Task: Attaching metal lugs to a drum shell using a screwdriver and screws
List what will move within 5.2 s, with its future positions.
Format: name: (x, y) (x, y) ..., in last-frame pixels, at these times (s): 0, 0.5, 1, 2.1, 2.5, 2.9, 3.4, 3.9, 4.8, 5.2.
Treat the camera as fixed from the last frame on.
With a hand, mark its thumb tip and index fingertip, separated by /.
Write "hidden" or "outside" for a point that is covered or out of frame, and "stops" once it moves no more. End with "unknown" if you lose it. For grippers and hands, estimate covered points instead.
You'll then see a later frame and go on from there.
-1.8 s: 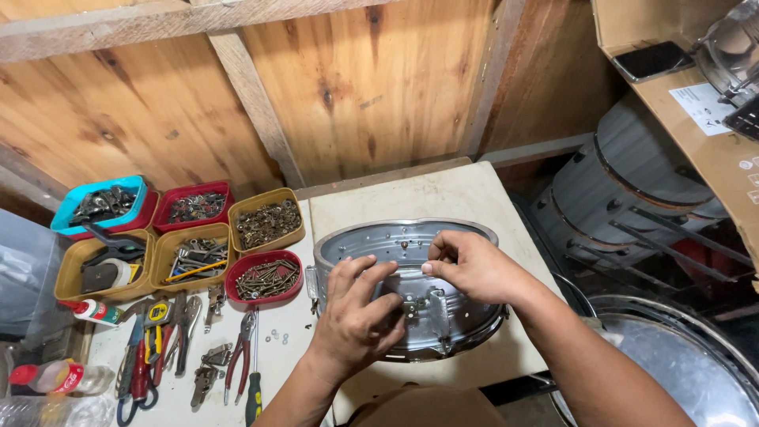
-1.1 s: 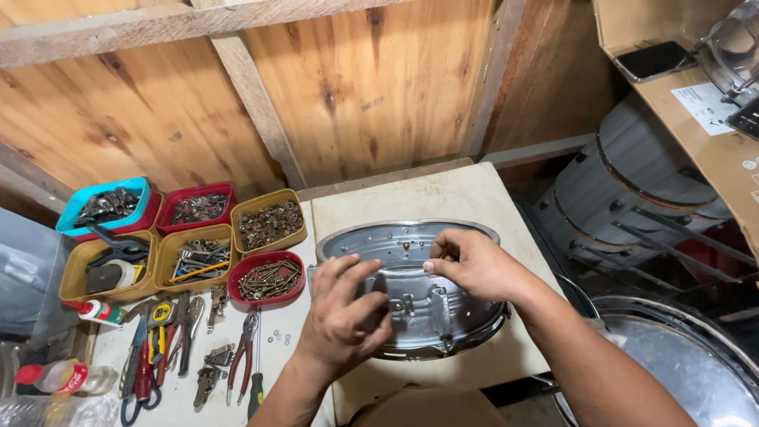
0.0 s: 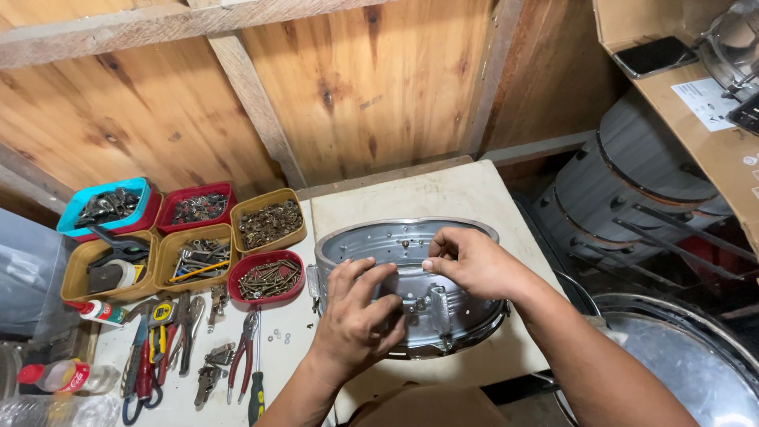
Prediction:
small metal lug bracket: (414, 305) (414, 306) (414, 306) (385, 296) (365, 295) (366, 298) (408, 307) (414, 303) (415, 308) (415, 316)
left hand: (407, 313)/(396, 304) (408, 313)/(396, 304) (408, 316)/(397, 304) (384, 304)/(377, 294) (353, 303)/(351, 293) (357, 310)/(351, 298) (403, 315)/(392, 303) (408, 311)/(396, 302) (408, 317)/(398, 307) (409, 323)/(400, 312)
right hand: (425, 264)/(435, 263) (425, 265)/(435, 264) (425, 265)/(436, 264) (426, 264)/(436, 263) (426, 263)/(436, 262) (426, 263)/(437, 263) (425, 264)/(435, 264) (426, 265)/(436, 262) (426, 267)/(438, 264) (426, 305)/(437, 269)

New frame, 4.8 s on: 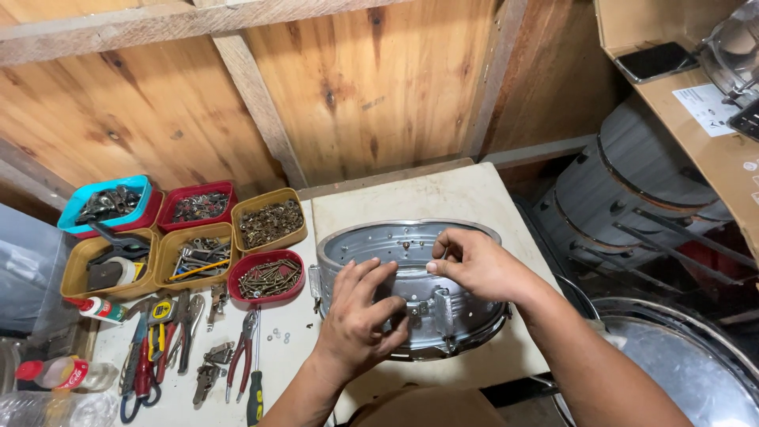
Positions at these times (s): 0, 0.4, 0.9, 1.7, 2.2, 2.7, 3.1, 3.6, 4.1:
chrome snare drum shell: (413, 288) (412, 290) (411, 293) (406, 270) stops
small metal lug bracket: (416, 308) (416, 316) (422, 335) hidden hidden hidden hidden hidden hidden
left hand: (409, 317)/(400, 306) (410, 323)/(401, 312) (415, 341)/(407, 337) (400, 348)/(389, 322) (403, 344)/(393, 334) (405, 347)/(396, 328) (402, 346)/(399, 322) stops
right hand: (428, 267)/(439, 265) (427, 305)/(438, 270) (453, 306)/(448, 291) (429, 332)/(435, 319) (433, 342)/(440, 332) (473, 308)/(473, 294) (480, 323)/(471, 300) (475, 324)/(478, 281) (426, 356)/(428, 318)

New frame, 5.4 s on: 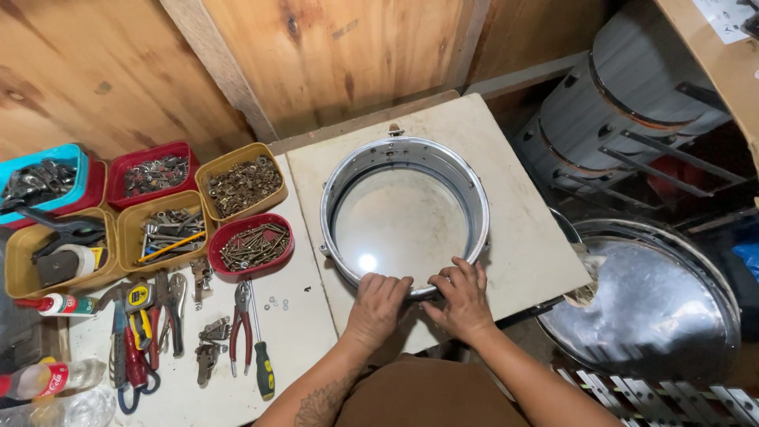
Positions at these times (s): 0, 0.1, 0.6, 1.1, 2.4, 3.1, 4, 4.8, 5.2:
left hand: (407, 293)/(411, 281) (401, 293)/(408, 282) (403, 308)/(399, 287) (402, 307)/(399, 288) (398, 326)/(394, 302) (418, 335)/(414, 287) (416, 314)/(395, 280) (411, 302)/(393, 293) (410, 303)/(393, 293)

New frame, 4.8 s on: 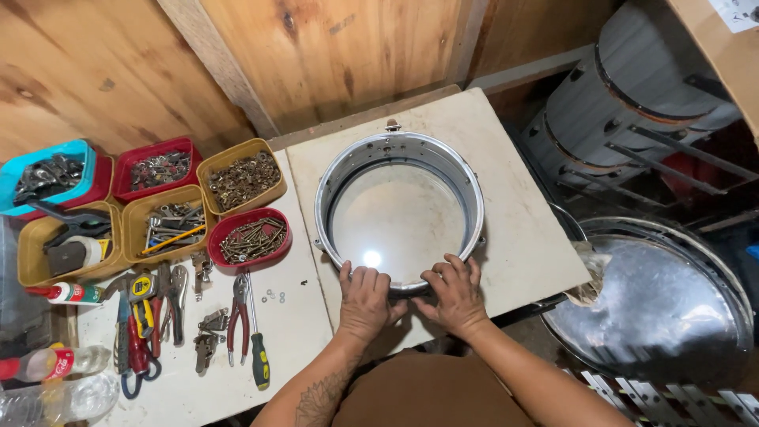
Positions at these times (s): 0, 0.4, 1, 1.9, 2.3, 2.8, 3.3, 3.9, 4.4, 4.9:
small metal lug bracket: hidden hidden hidden (417, 223) (410, 214) (385, 270) (388, 293) (367, 312) (371, 310) (376, 308)
left hand: (403, 297)/(384, 287) (402, 298)/(384, 288) (404, 297)/(384, 287) (409, 232)/(376, 200) (401, 214)/(375, 183) (376, 292)/(357, 296) (383, 290)/(378, 305) (378, 319)/(372, 301) (365, 315)/(356, 301) (372, 314)/(365, 303)
right hand: (416, 299)/(425, 277) (426, 297)/(427, 272) (427, 292)/(431, 274) (435, 223)/(438, 189) (425, 215)/(435, 181) (403, 266)/(418, 247) (398, 293)/(416, 271) (414, 258)/(416, 247) (420, 263)/(422, 247) (419, 261)/(422, 247)

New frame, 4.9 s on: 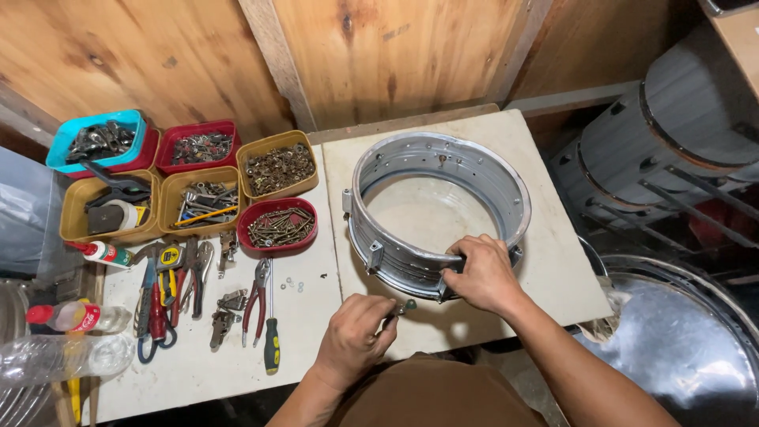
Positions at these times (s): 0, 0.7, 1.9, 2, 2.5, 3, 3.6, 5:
chrome snare drum shell: (438, 216) (444, 253) (445, 253) (445, 252) stops
small metal lug bracket: (402, 308) (456, 269) (439, 275) (438, 274) (442, 279) (441, 281) (441, 284) (434, 279)
left hand: (396, 315)/(392, 302) (437, 271)/(446, 267) (435, 281)/(424, 221) (433, 286)/(426, 225) (436, 290)/(430, 233) (432, 290)/(429, 235) (432, 293)/(428, 240) (426, 280)/(421, 251)
right hand: (445, 270)/(449, 257) (471, 247)/(470, 239) (470, 261)/(471, 245) (466, 258)/(471, 239) (465, 257)/(472, 242) (462, 258)/(468, 247) (464, 261)/(469, 252) (464, 253)/(469, 249)

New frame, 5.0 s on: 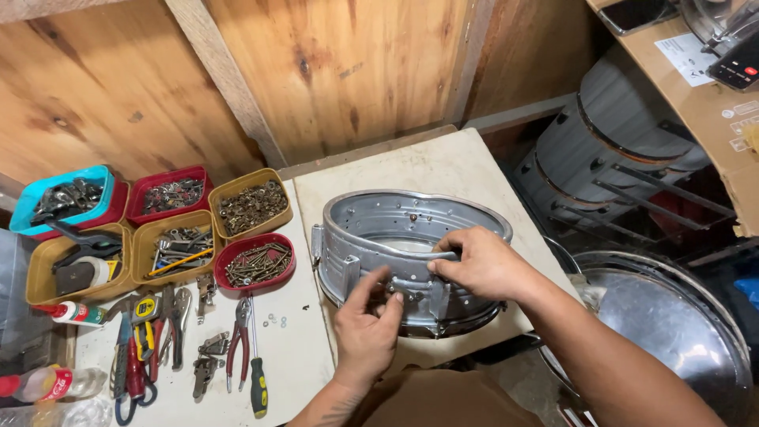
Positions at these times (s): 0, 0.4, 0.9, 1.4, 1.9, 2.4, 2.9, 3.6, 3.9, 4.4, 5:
chrome snare drum shell: (414, 263) (414, 263) (416, 264) (415, 264) (415, 263) (417, 264) (418, 265) (422, 263) (421, 260) (425, 256) (425, 247)
small metal lug bracket: (404, 294) (406, 294) (406, 295) (407, 294) (406, 293) (403, 293) (407, 298) (423, 299) (422, 298) (434, 280) (433, 269)
left hand: (397, 297)/(389, 269) (400, 298)/(391, 284) (398, 299)/(391, 287) (401, 298)/(390, 283) (401, 298)/(390, 283) (403, 299)/(378, 286) (406, 304)/(384, 239) (429, 307)/(402, 259) (425, 307)/(400, 261) (429, 284)/(401, 238) (427, 274)/(399, 231)
right hand: (430, 266)/(436, 262) (432, 267)/(436, 265) (432, 268)/(435, 264) (432, 266)/(436, 262) (432, 266)/(435, 262) (433, 267)/(436, 263) (437, 272)/(436, 266) (452, 271)/(451, 261) (449, 270)/(449, 262) (452, 249)/(447, 240) (446, 240)/(444, 232)

